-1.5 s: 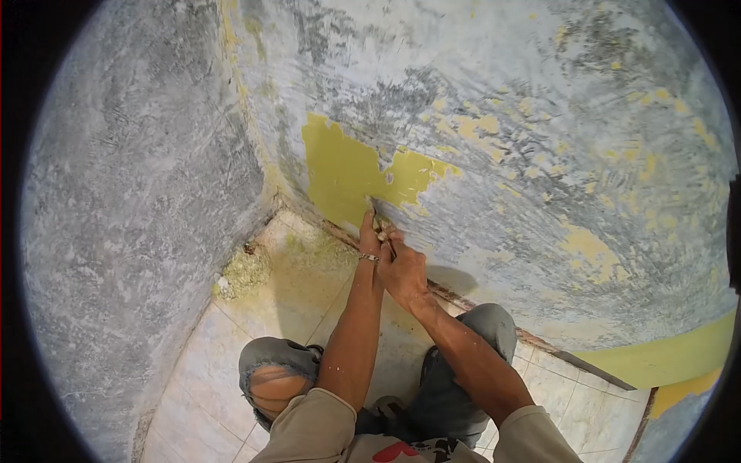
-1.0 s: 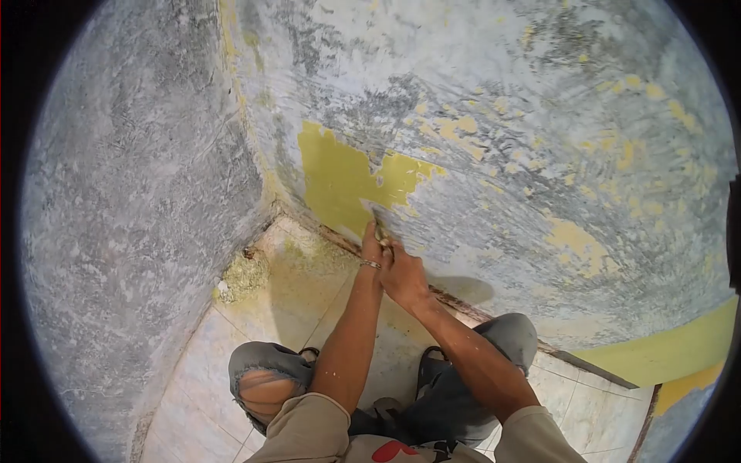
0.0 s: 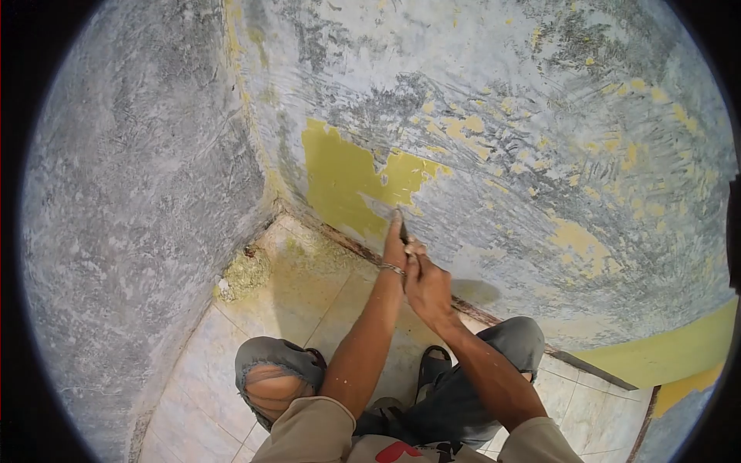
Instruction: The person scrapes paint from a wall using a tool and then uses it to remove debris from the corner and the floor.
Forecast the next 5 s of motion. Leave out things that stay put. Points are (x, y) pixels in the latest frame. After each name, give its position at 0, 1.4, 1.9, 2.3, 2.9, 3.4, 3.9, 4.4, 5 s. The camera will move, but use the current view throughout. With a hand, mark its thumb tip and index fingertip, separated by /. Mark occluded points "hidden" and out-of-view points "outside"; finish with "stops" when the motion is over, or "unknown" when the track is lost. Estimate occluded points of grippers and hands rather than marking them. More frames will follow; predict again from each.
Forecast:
metal paint scraper with dark handle: (404, 233) (360, 205) (390, 218) (404, 226) (357, 200) (413, 225) (389, 211) (357, 197) (417, 221)
left hand: (394, 211)/(405, 232) (349, 193)/(361, 211) (380, 198)/(393, 218) (393, 203)/(405, 224) (346, 186)/(359, 198) (402, 201)/(414, 218) (377, 190)/(391, 202) (345, 182)/(358, 197) (404, 197)/(420, 215)
right hand: (414, 259)/(414, 251) (376, 227)/(375, 221) (401, 246)/(401, 242) (415, 251)/(414, 246) (370, 222)/(371, 221) (424, 255)/(425, 253) (404, 237)/(401, 231) (375, 218)/(377, 213) (430, 251)/(431, 246)

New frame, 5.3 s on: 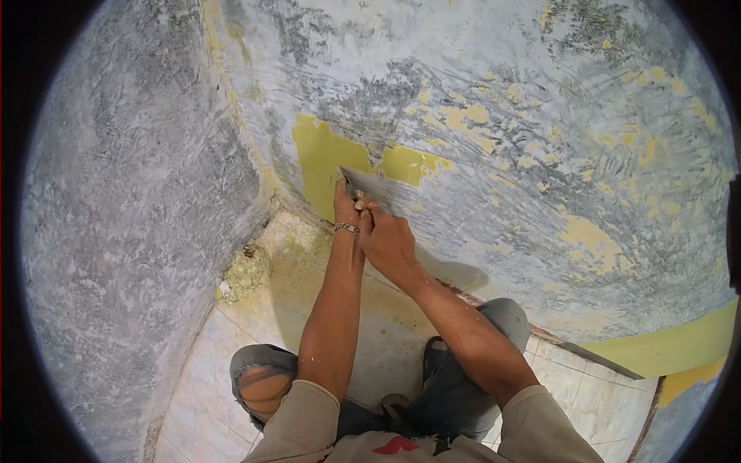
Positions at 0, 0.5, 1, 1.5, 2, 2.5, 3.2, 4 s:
metal paint scraper with dark handle: (351, 191) (424, 218) (373, 197) (369, 195) (425, 219) (409, 215) (362, 183) (383, 198)
left hand: (339, 175)/(355, 182) (406, 191)/(425, 218) (358, 175)/(373, 189) (354, 176)/(366, 196) (408, 190)/(424, 214) (403, 189)/(416, 204) (345, 164)/(361, 178) (367, 175)/(384, 189)
right hand: (369, 215)/(368, 206) (439, 255)/(439, 250) (391, 222)/(389, 214) (382, 220)/(385, 213) (443, 254)/(443, 243) (416, 255)/(418, 244) (381, 212)/(379, 205) (400, 232)/(401, 220)

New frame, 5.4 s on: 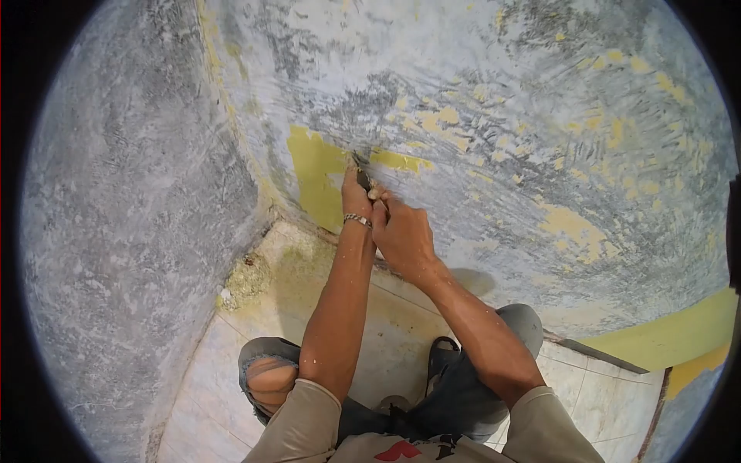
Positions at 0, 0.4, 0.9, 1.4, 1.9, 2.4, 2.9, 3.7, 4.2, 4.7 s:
metal paint scraper with dark handle: (364, 179) (433, 208) (374, 183) (414, 197) (432, 198) (370, 169) (416, 191) (429, 194) (451, 210) (380, 198)
left hand: (349, 160)/(368, 178) (412, 180)/(432, 208) (358, 161)/(374, 180) (400, 167)/(414, 191) (412, 168)/(435, 198) (350, 147)/(368, 169) (397, 161)/(420, 191) (409, 160)/(431, 187) (433, 179)/(453, 215) (367, 175)/(386, 194)
right hand: (387, 205)/(387, 202) (447, 243)/(448, 246) (393, 212)/(394, 210) (428, 228)/(432, 234) (451, 235)/(451, 238) (393, 195)/(397, 205) (433, 223)/(434, 228) (439, 226)/(441, 236) (465, 247)/(466, 253) (396, 224)/(401, 227)

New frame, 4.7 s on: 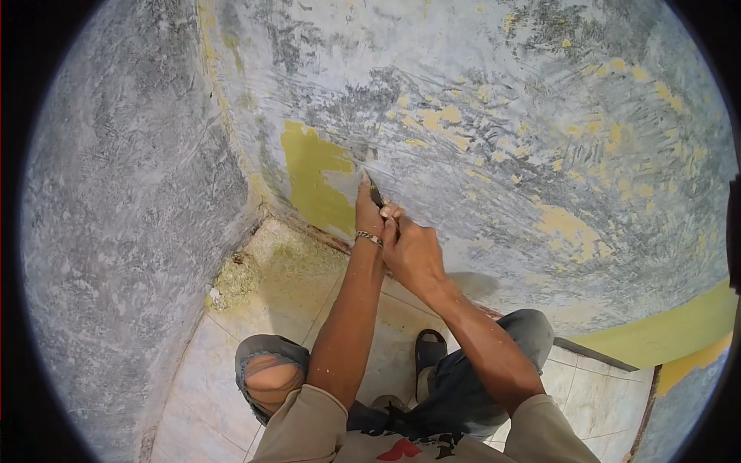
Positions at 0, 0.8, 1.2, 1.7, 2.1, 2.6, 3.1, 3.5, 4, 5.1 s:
metal paint scraper with dark handle: (376, 196) (376, 226) (415, 239) (396, 232) (419, 240) (408, 235) (409, 237) (401, 237) (394, 231) (358, 224)
left hand: (363, 173)/(382, 192) (366, 205)/(386, 219) (402, 217)/(418, 241) (385, 211)/(403, 239) (403, 218)/(424, 235) (393, 216)/(414, 240) (397, 215)/(418, 227) (390, 214)/(405, 240) (379, 207)/(396, 234) (345, 205)/(363, 217)
right hand: (394, 223)/(398, 226) (387, 249)/(390, 246) (421, 270)/(427, 275) (409, 263)/(417, 265) (425, 271)/(432, 272) (418, 266)/(423, 268) (419, 270)/(424, 274) (410, 262)/(412, 259) (399, 256)/(406, 256) (368, 243)/(373, 241)

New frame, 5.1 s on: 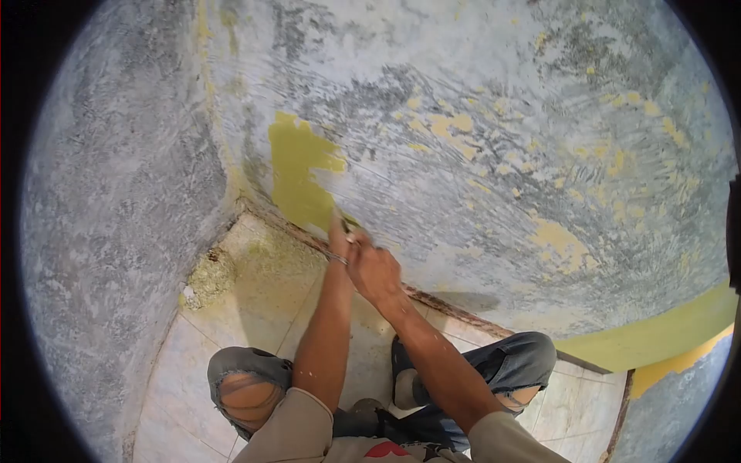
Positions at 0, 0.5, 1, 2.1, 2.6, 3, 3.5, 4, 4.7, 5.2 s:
metal paint scraper with dark handle: (345, 226) (413, 270) (406, 268) (402, 279) (408, 278) (396, 274) (436, 312) (420, 302) (448, 300) (458, 301)
left hand: (331, 205)/(349, 218) (405, 250)/(415, 273) (392, 246)/(402, 270) (405, 277)/(397, 285) (413, 273)/(401, 278) (402, 269)/(392, 278) (436, 309)/(426, 309) (422, 303)/(419, 307) (448, 305)/(442, 312) (459, 305)/(453, 312)
right hand: (357, 247)/(362, 245) (418, 301)/(422, 301) (411, 293)/(415, 292) (409, 300)/(411, 293) (418, 299)/(419, 296) (410, 294)/(412, 295) (451, 335)/(450, 339) (430, 315)/(430, 312) (454, 313)/(453, 310) (468, 314)/(467, 310)

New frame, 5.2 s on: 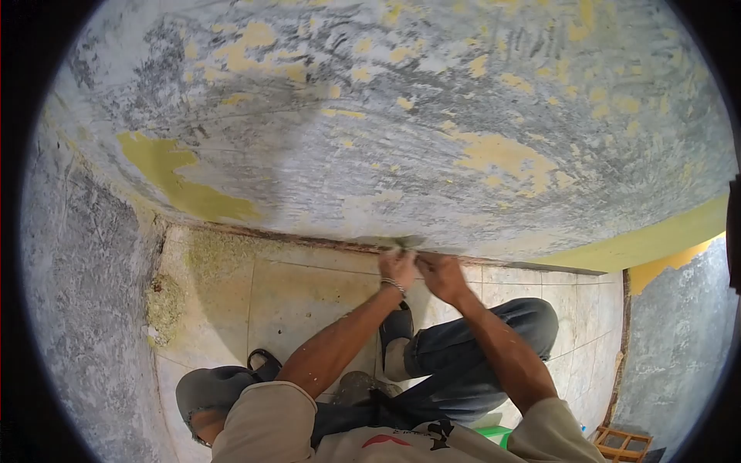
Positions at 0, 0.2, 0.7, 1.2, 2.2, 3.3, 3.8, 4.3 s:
metal paint scraper with dark handle: (405, 249) (398, 250) (396, 252) (366, 248) (365, 251) (348, 244) (338, 250) (330, 249)
left hand: (411, 251)/(406, 260) (403, 256)/(400, 265) (402, 253)/(397, 260) (373, 248)/(373, 258) (371, 253)/(366, 260) (359, 249)/(357, 257) (343, 252)/(345, 260) (335, 254)/(333, 262)
right hand: (419, 264)/(418, 259) (415, 267)/(413, 262) (415, 268)/(412, 266) (383, 256)/(382, 255) (377, 265)/(379, 262) (358, 262)/(359, 259) (340, 262)/(340, 256) (336, 270)/(335, 262)

